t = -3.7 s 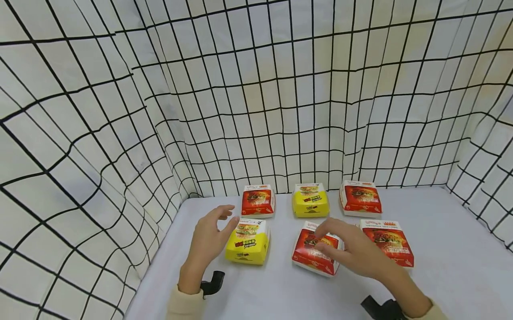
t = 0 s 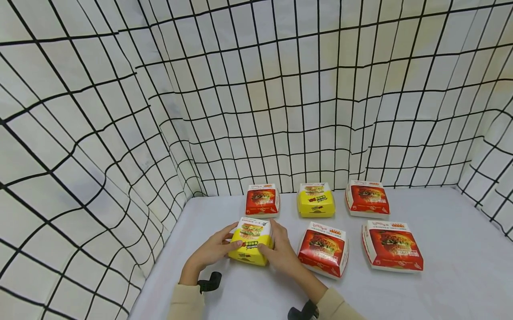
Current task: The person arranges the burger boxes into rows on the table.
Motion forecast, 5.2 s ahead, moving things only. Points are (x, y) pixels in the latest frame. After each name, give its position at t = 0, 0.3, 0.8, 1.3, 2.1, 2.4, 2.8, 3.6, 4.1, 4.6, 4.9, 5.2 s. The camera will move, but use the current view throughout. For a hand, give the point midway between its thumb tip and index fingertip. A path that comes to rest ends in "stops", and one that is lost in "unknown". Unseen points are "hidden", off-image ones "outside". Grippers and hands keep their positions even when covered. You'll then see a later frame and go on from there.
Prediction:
left hand: (232, 230) (231, 230) (229, 229) (227, 228) (219, 233) (221, 234) (224, 234) (224, 230) (224, 228) (223, 226) (221, 227) (224, 230)

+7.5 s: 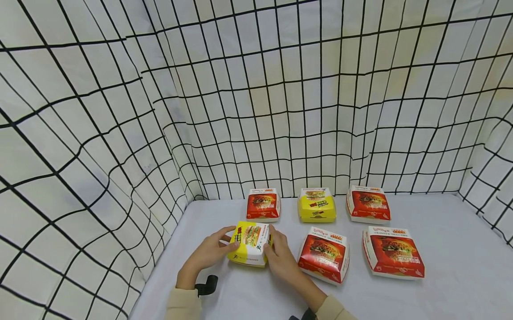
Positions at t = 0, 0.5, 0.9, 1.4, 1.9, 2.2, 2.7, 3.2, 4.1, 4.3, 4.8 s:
left hand: (229, 235) (228, 235) (228, 233) (228, 231) (227, 227) (221, 227) (228, 230) (231, 229) (236, 230) (236, 231) (233, 227)

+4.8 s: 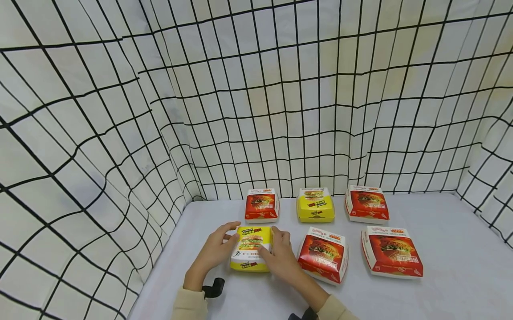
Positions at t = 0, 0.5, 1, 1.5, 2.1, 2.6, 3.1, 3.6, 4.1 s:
left hand: (231, 228) (226, 223) (223, 216) (234, 206) (240, 206) stops
right hand: (256, 236) (257, 229) (261, 214) (256, 190) (258, 195) (258, 198) (259, 200) (259, 205) (259, 205)

